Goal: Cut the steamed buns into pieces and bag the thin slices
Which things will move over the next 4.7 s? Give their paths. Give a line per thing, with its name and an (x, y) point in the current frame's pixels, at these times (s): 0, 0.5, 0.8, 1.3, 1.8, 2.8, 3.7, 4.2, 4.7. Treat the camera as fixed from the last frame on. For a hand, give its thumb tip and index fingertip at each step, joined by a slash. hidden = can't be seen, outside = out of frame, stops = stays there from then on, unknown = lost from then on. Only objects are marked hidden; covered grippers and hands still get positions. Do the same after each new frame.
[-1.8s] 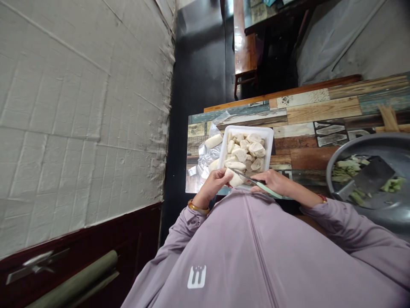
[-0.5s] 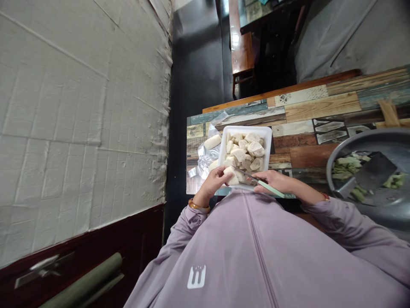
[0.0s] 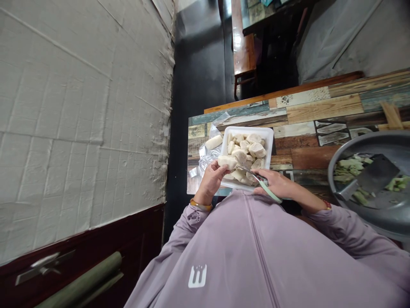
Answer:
white steamed bun: (227, 163) (231, 164) (230, 165) (230, 167) (232, 168) (233, 167) (234, 174) stops
left hand: (228, 166)/(227, 161) (232, 169)/(230, 165) (232, 170)/(230, 170) (230, 167)/(231, 171) (233, 170)/(233, 174) (232, 169)/(233, 171) (233, 172)/(233, 178) (234, 171)/(234, 178) (237, 174)/(234, 179)
right hand: (254, 191)/(249, 173) (252, 192)/(246, 173) (252, 190)/(248, 176) (252, 188)/(250, 176) (251, 190)/(246, 177) (255, 190)/(250, 176) (251, 189)/(248, 184) (252, 190)/(247, 176) (250, 188)/(251, 186)

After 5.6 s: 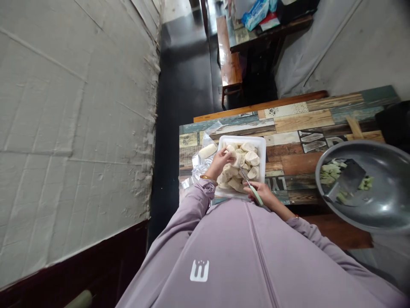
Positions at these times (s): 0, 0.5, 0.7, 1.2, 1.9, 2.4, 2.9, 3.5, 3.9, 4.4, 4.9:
green-handled scissors: (250, 187) (254, 171) (252, 173) (246, 180) (253, 182) (270, 187) (272, 187) (271, 189) (274, 189) (275, 189) (271, 188)
white steamed bun: (208, 151) (207, 150) (206, 151) (208, 150) (214, 171) (230, 181) (243, 183) stops
left hand: (234, 152)/(232, 150) (203, 149)/(204, 149) (199, 151)/(199, 149) (209, 156)/(206, 149) (213, 168)/(219, 164) (234, 181)/(233, 170) (250, 185)/(246, 175) (254, 185)/(250, 176) (254, 185)/(250, 175) (255, 185)/(251, 175) (254, 182)/(250, 174)
right hand: (243, 190)/(243, 186) (244, 167)/(246, 166) (242, 172)/(244, 170) (235, 179)/(239, 178) (246, 188)/(244, 175) (264, 198)/(257, 178) (267, 202)/(256, 177) (267, 199)/(259, 185) (269, 205)/(260, 181) (270, 205)/(259, 181) (267, 197)/(262, 187)

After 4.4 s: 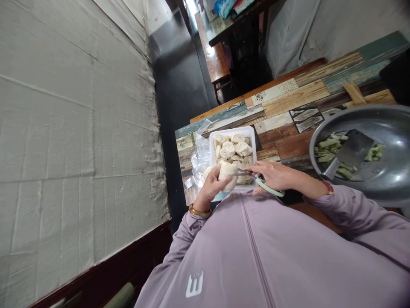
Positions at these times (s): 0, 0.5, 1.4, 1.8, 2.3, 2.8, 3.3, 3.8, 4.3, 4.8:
white steamed bun: (228, 176) (227, 175) (231, 179) (230, 185) (223, 182) (222, 179) (225, 181) (224, 182) (224, 178) (223, 177)
left hand: (232, 177)/(232, 168) (231, 174)/(232, 167) (233, 176)/(235, 173) (233, 180)/(235, 181) (226, 183)/(228, 174) (224, 180)/(225, 171) stops
right hand: (252, 194)/(243, 172) (250, 187)/(247, 177) (249, 190)/(243, 177) (250, 190)/(251, 187) (253, 188)/(249, 179) (252, 193)/(243, 174) (254, 195)/(241, 175) (252, 189)/(247, 181) stops

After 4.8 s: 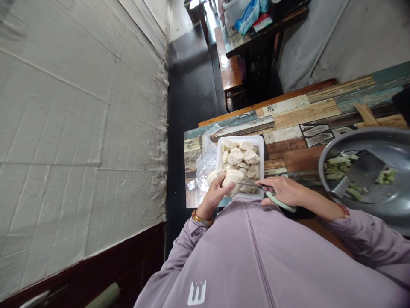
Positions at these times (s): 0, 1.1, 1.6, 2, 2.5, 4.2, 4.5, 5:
green-handled scissors: (266, 191) (259, 195) (260, 197) (254, 194) (258, 185) (258, 190) stops
white steamed bun: (233, 181) (232, 188) (233, 189) (233, 192) (227, 187) (228, 184) (230, 181) (231, 184)
left hand: (236, 184)/(236, 175) (235, 189)/(237, 182) (236, 193)/(237, 185) (237, 192)/(237, 186) (229, 185)/(232, 181) (231, 185)/(233, 176) (231, 183)/(234, 177) (235, 186)/(237, 181)
right hand: (261, 204)/(256, 185) (255, 203)/(250, 193) (258, 208)/(249, 192) (249, 202)/(245, 194) (252, 192)/(250, 185) (253, 197)/(250, 190) (254, 201)/(248, 184) (253, 204)/(245, 187)

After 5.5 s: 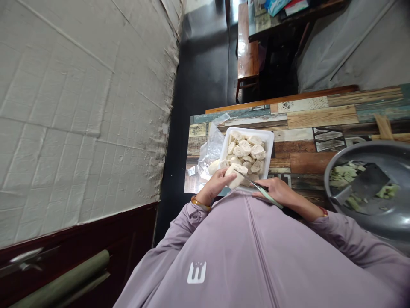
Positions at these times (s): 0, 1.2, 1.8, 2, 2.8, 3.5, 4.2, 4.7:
white steamed bun: (236, 175) (236, 179) (231, 168) (232, 167) (235, 168) (236, 169) (237, 169) (238, 172)
left hand: (240, 175)/(242, 172) (240, 177)/(241, 175) (233, 169)/(233, 163) (234, 167)/(233, 163) (238, 171)/(238, 165) unknown
right hand: (253, 193)/(251, 188) (252, 193)/(250, 189) (257, 190)/(253, 176) (257, 192)/(253, 174) (257, 195)/(250, 175) (255, 188)/(252, 181) (257, 195)/(252, 179) (253, 190)/(248, 182)

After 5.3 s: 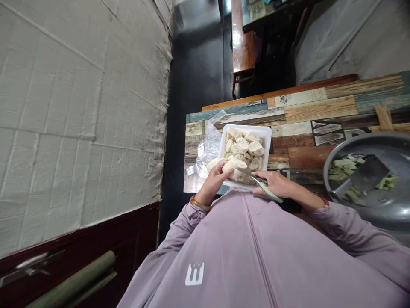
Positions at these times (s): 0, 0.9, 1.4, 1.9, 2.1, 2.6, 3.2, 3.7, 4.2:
left hand: (236, 170)/(236, 166) (238, 174)/(238, 170) (230, 166)/(230, 162) (231, 165)/(229, 161) (233, 167)/(231, 161) (233, 165)/(234, 161) (231, 165)/(229, 162) (233, 166)/(229, 161) (237, 170)/(235, 169)
right hand: (254, 191)/(250, 176) (250, 189)/(248, 185) (255, 184)/(251, 171) (253, 191)/(249, 171) (253, 192)/(247, 171) (249, 185)/(246, 176) (252, 189)/(249, 176) (252, 191)/(250, 176) (250, 190)/(244, 176)

